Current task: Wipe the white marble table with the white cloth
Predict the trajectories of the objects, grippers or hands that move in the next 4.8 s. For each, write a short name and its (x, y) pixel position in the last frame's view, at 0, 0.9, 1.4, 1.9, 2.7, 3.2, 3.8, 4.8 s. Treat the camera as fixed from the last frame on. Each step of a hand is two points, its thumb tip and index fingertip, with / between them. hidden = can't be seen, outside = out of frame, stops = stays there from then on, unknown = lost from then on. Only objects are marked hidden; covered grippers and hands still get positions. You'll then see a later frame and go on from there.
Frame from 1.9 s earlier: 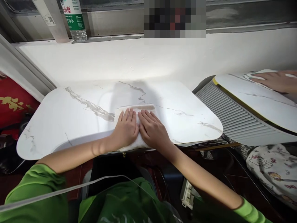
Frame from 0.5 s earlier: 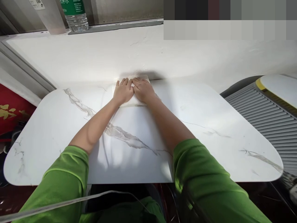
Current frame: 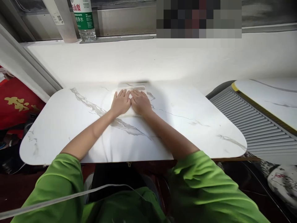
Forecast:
white folded cloth: (130, 102) (119, 123) (115, 94) (116, 92) (108, 135) (102, 128) (99, 98) (95, 108)
left hand: (128, 98)/(129, 91) (118, 121)/(119, 111) (113, 93)/(116, 87) (113, 89)/(116, 84) (105, 131)/(109, 118) (100, 127)/(101, 115) (96, 96)/(100, 90) (92, 108)/(96, 99)
right hand: (133, 98)/(129, 92) (122, 120)/(119, 110) (117, 92)/(115, 88) (117, 88)/(114, 85) (108, 130)/(109, 117) (103, 125)/(102, 114) (99, 95)/(100, 89) (95, 107)/(97, 99)

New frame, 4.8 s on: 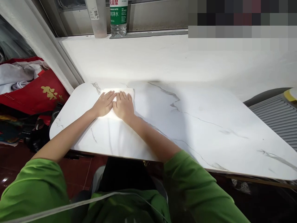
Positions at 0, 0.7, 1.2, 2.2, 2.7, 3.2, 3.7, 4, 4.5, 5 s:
white folded cloth: (115, 103) (92, 132) (91, 106) (91, 95) (77, 124) (85, 120) (104, 91) (106, 88) (108, 96) (116, 130)
left hand: (113, 102)/(116, 94) (89, 131)/(95, 117) (88, 104)/(93, 97) (89, 92)/(93, 86) (76, 122)/(81, 111) (83, 119)/(88, 109) (102, 89)/(105, 83) (104, 86)/(108, 80) (107, 95)/(109, 88) (115, 127)/(117, 114)
right hand: (116, 102)/(117, 93) (90, 132)/(94, 117) (89, 104)/(93, 96) (89, 92)/(93, 86) (76, 123)/(80, 111) (85, 120)/(86, 108) (104, 89)/(105, 82) (106, 85)/(106, 80) (108, 95)/(109, 88) (117, 128)/(116, 114)

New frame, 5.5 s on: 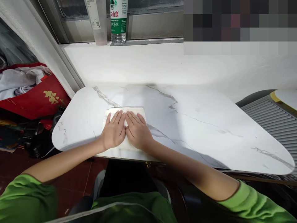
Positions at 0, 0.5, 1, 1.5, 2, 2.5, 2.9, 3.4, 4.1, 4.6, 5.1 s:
white folded cloth: (125, 128) (130, 96) (132, 91) (137, 103) (153, 136) (155, 121) (154, 97) (155, 91) (183, 135) (183, 127) (173, 95)
left hand: (124, 126)/(125, 115) (128, 95)/(130, 88) (130, 89)/(132, 83) (136, 102)/(138, 94) (154, 135)/(155, 121) (156, 119)/(154, 108) (153, 95)/(153, 87) (154, 88)/(153, 82) (187, 133)/(182, 118) (189, 127)/(183, 113) (175, 93)/(173, 86)
right hand: (127, 126)/(124, 115) (132, 95)/(129, 88) (134, 89)/(130, 83) (141, 102)/(137, 94) (159, 136)/(153, 121) (161, 118)/(154, 108) (158, 93)/(153, 88) (159, 88)/(154, 83) (192, 131)/(182, 119) (193, 124)/(183, 113) (179, 93)/(171, 87)

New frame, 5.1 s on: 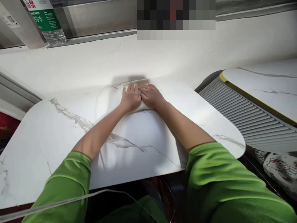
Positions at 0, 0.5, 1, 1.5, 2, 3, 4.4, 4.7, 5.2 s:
white folded cloth: (137, 96) (136, 90) (158, 119) (199, 137) (175, 103) (161, 95) (139, 97) (137, 90) (137, 100)
left hand: (138, 94)/(136, 86) (136, 89)/(136, 82) (163, 117)/(156, 104) (208, 139)/(193, 118) (179, 102)/(171, 93) (165, 91)/(161, 83) (139, 95)/(138, 87) (138, 88)/(137, 81) (138, 98)/(137, 89)
right hand: (142, 93)/(134, 87) (140, 88)/(135, 83) (165, 114)/(155, 105) (206, 133)/(190, 117) (179, 100)/(168, 92) (167, 91)/(159, 84) (143, 94)/(137, 87) (141, 87)/(135, 83) (141, 97)/(136, 89)

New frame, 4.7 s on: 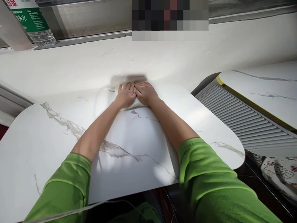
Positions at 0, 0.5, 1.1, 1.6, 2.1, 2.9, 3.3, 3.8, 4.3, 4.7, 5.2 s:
white folded cloth: (133, 93) (132, 104) (128, 156) (119, 129) (112, 100) (109, 116) (102, 161) (97, 147) (93, 107) (93, 102) (86, 132)
left hand: (133, 91)/(133, 84) (133, 102)/(132, 93) (129, 157)/(128, 136) (116, 128)/(117, 115) (110, 99)/(111, 90) (107, 116)/(108, 105) (100, 161)/(103, 141) (94, 150)/(96, 131) (90, 107)/(92, 97) (90, 102)/(92, 93) (83, 134)/(87, 120)
right hand: (136, 90)/(131, 86) (137, 101)/(131, 93) (133, 156)/(127, 137) (120, 126)/(117, 114) (114, 97)/(111, 90) (111, 115)/(109, 105) (104, 159)/(102, 139) (98, 147)/(96, 130) (92, 105)/(92, 97) (93, 100)/(93, 93) (85, 133)/(86, 119)

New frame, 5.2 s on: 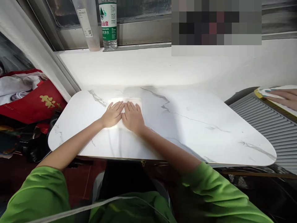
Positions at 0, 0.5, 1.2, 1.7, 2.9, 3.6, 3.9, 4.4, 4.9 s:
white folded cloth: (123, 113) (115, 136) (111, 107) (113, 94) (85, 138) (81, 113) (88, 101) (91, 97) (99, 121)
left hand: (121, 114)/(125, 104) (113, 138)/(116, 124) (108, 105)/(111, 98) (111, 92)/(113, 87) (81, 136)/(87, 123) (78, 112)/(83, 104) (86, 99)/(90, 94) (89, 95)/(93, 90) (97, 120)/(100, 111)
right hand: (124, 113)/(125, 104) (114, 137)/(115, 123) (111, 105)/(111, 98) (113, 92)/(113, 87) (81, 138)/(87, 123) (78, 113)/(83, 103) (86, 99)/(90, 93) (90, 95)/(93, 89) (99, 121)/(100, 111)

